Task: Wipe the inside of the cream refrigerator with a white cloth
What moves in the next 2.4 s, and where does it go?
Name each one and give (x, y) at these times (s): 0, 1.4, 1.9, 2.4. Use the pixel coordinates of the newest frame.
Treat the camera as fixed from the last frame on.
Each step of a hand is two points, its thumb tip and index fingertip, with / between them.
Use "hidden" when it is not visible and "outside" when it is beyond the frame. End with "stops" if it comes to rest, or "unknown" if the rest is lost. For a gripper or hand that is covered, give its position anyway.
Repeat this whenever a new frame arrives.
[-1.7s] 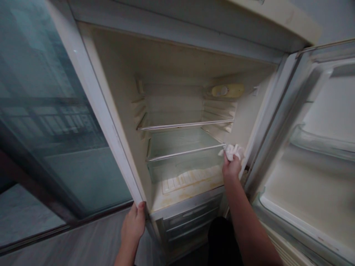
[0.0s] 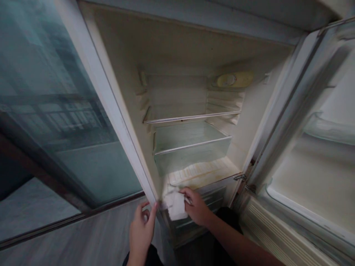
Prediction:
white cloth: (175, 203) outside (215, 261) (234, 263)
left hand: (155, 206)/(151, 204) outside outside (230, 259)/(230, 259)

